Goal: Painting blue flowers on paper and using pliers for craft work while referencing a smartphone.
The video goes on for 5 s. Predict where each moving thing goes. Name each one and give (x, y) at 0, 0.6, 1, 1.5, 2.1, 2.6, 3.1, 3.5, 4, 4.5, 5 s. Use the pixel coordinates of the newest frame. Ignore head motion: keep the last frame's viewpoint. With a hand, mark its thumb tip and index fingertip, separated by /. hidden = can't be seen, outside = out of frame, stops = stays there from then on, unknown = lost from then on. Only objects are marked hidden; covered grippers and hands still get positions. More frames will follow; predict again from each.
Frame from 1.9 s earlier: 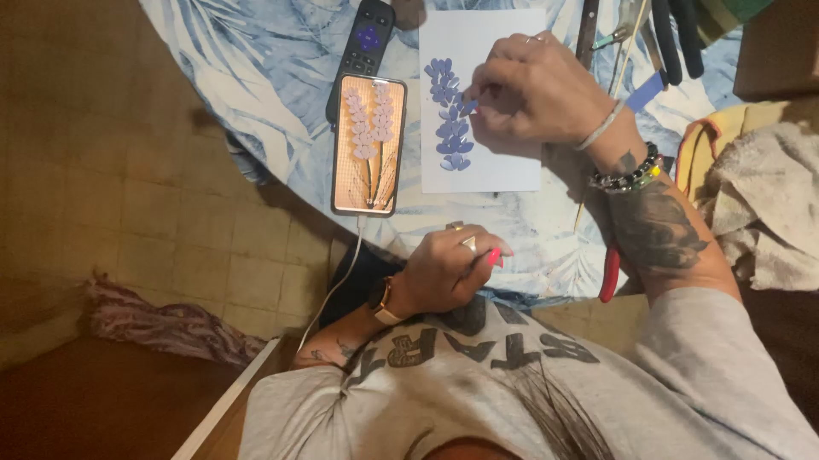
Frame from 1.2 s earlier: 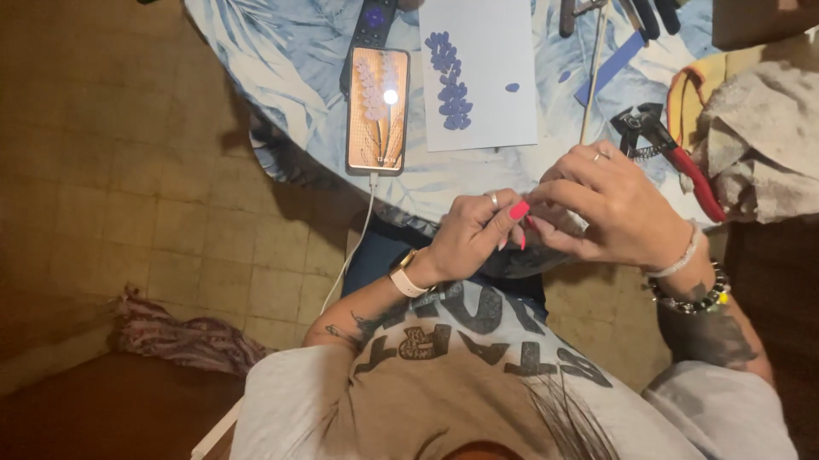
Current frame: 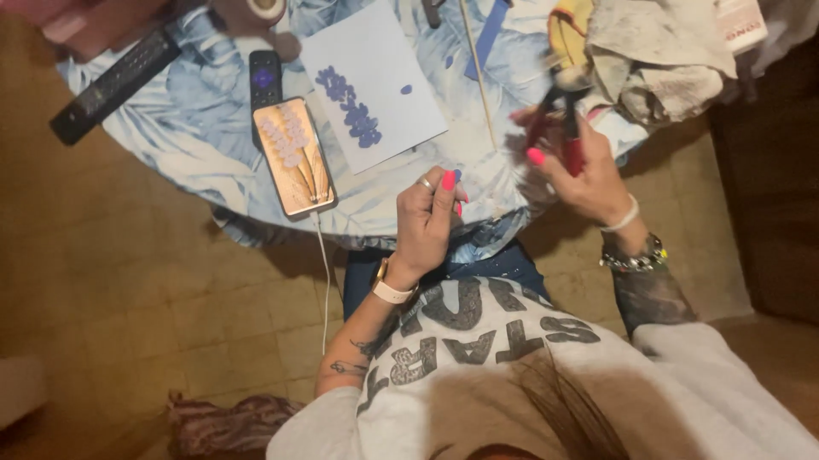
red-handled mosaic nippers: (561, 112) (523, 188) (525, 193) (524, 195) (525, 196) (522, 195) (532, 200) (532, 201) (534, 204) (541, 191) (540, 214)
small blue glass petal: (457, 175) (462, 173) (469, 179) (468, 184) (466, 183) (465, 183) (472, 189) (476, 189) (473, 191) (478, 188) (477, 181)
left hand: (449, 178)/(461, 202) (452, 175)/(458, 199) (457, 182)/(454, 203) (457, 185)/(455, 205) (456, 182)/(452, 202) (455, 181)/(455, 204) (462, 185)/(455, 209) (465, 187)/(456, 206) (465, 187)/(458, 208) (467, 188)/(469, 206) (474, 186)/(478, 200)
right hand: (510, 154)/(522, 133) (542, 208)/(521, 172) (545, 220)/(522, 177) (545, 216)/(525, 181) (552, 217)/(527, 180) (556, 219)/(530, 184) (569, 219)/(547, 199) (569, 224)/(537, 186) (570, 222)/(549, 202) (546, 215)/(535, 178) (515, 227)/(508, 202)

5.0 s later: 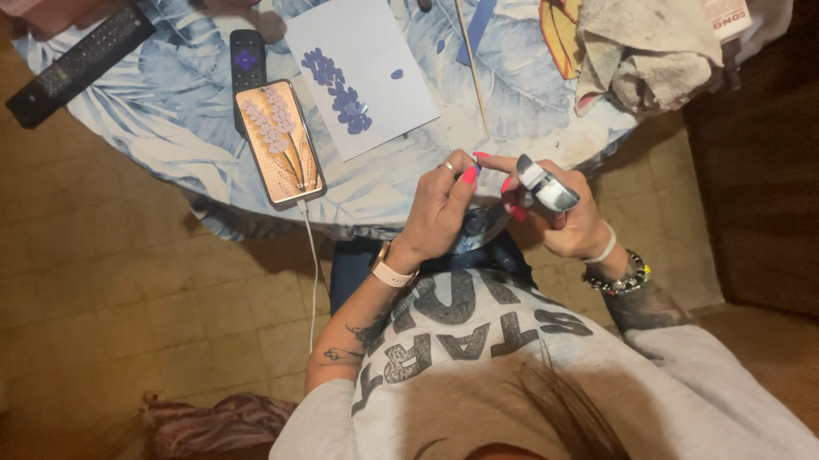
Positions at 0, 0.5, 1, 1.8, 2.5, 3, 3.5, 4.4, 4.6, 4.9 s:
red-handled mosaic nippers: (545, 198) (557, 197) (543, 181) (537, 184) (534, 183) (535, 181) (537, 183) (540, 185) stops
small blue glass petal: (476, 167) (475, 173) (472, 177) (469, 186) (464, 183) (465, 181) (468, 184) stops
left hand: (473, 172)/(476, 187) (464, 159)/(469, 178) (464, 165)/(460, 180) (464, 174)/(459, 182) (448, 171)/(449, 186) (455, 178)/(451, 197) (458, 180)/(454, 198) (461, 183)/(456, 201) stops
right hand: (515, 214)/(508, 189) (525, 225)/(512, 198) (577, 196)/(539, 165) (571, 196)/(531, 166) (565, 196)/(533, 176) (564, 195)/(534, 169) (569, 198)/(536, 173) (569, 199)/(538, 169) (569, 198)/(540, 173) (568, 197)/(549, 184)

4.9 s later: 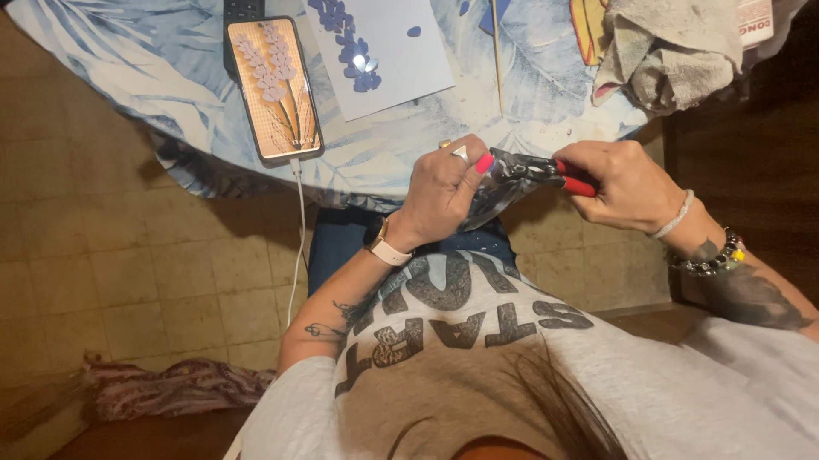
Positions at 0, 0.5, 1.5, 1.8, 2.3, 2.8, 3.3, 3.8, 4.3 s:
red-handled mosaic nippers: (553, 172) (557, 153) (526, 183) (526, 182) (529, 164) (519, 158) (519, 161) (521, 164) (538, 163)
small blue glass petal: (491, 165) (488, 158) (465, 135) (461, 137) (444, 142) (454, 151) (456, 154) (456, 156) (470, 176)
left hand: (482, 158)/(470, 181) (480, 153)/(477, 179) (460, 143)/(466, 160) (455, 140)/(465, 153) (430, 138)/(447, 160) (441, 147)/(444, 171) (445, 153)/(444, 170) (448, 157)/(449, 174) (461, 168)/(448, 181)
right hand: (577, 186)/(560, 171) (553, 177)/(547, 149) (479, 203)/(474, 174) (482, 204)/(477, 175) (503, 191)/(493, 165) (540, 171)/(517, 137) (543, 177)/(514, 141) (546, 181)/(522, 158) (577, 179)/(536, 143)

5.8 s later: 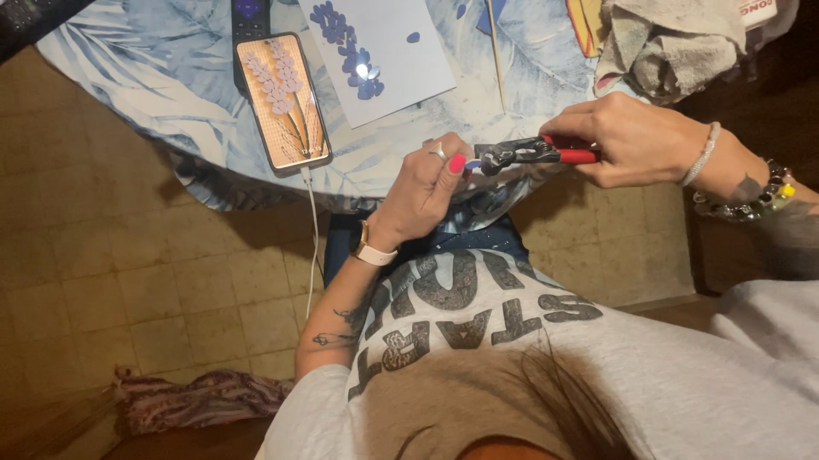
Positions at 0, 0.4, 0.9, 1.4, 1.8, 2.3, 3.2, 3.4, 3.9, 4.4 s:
red-handled mosaic nippers: (543, 152) (539, 151) (538, 152) (541, 157) (549, 159) (583, 89) (597, 42) (586, 41) (565, 63) (565, 63)
small blue glass petal: (472, 165) (476, 161) (474, 161) (478, 163) (490, 162) (468, 136) (464, 137) (458, 143) (442, 96) (421, 78)
left hand: (459, 157)/(463, 174) (467, 156)/(467, 180) (468, 156)/(460, 185) (471, 157)/(466, 186) (483, 160)/(470, 190) (468, 159)/(477, 143) (468, 150)/(478, 149) (452, 148)/(468, 149) (442, 102)/(456, 101) (430, 91)/(443, 82)
right hand: (582, 162)/(543, 133) (577, 163)/(541, 135) (577, 164)/(541, 135) (580, 169)/(545, 143) (577, 170)/(556, 145) (564, 114)/(577, 83) (578, 51)/(630, 7) (584, 56)/(610, 22) (451, 108)/(442, 88) (445, 66)/(425, 75)

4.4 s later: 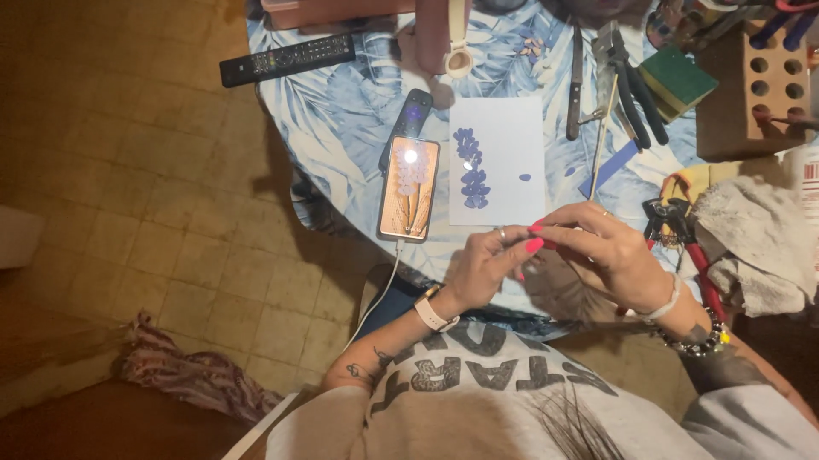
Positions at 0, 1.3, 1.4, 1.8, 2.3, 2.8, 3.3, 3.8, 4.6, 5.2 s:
small blue glass petal: (532, 233) hidden hidden (490, 162) (480, 163) (479, 162) (490, 161) (487, 161) stops
left hand: (535, 243)/(545, 238) (521, 272)/(512, 244) (518, 269)/(511, 243) (519, 268)/(505, 248) (517, 263)/(502, 247) (510, 258)/(499, 249) stops
right hand: (556, 236)/(538, 234) (520, 170)/(509, 160) (507, 164)/(504, 158) (501, 163)/(492, 155) (496, 169)/(483, 162) (495, 169)/(480, 161) (503, 160)/(494, 152) (495, 164)/(489, 155) stops

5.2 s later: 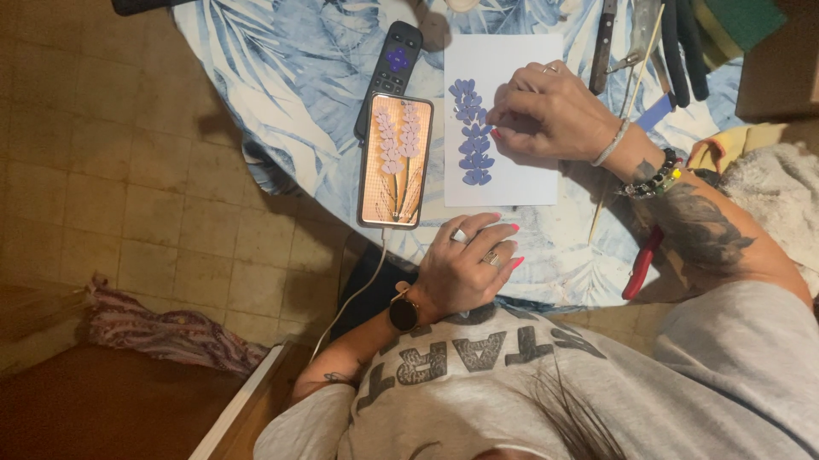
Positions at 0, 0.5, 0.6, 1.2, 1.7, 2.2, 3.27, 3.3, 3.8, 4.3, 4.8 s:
long wooden skewer: (624, 112) (624, 112) (624, 112) (624, 112) (624, 112) (786, 117) (647, 155) stops
right hand: (496, 133)/(494, 120) (497, 132)/(493, 121) (496, 133)/(492, 120) (509, 130)/(501, 116) (622, 168)/(644, 181) (639, 184)/(647, 188) (530, 144)/(526, 144) stops

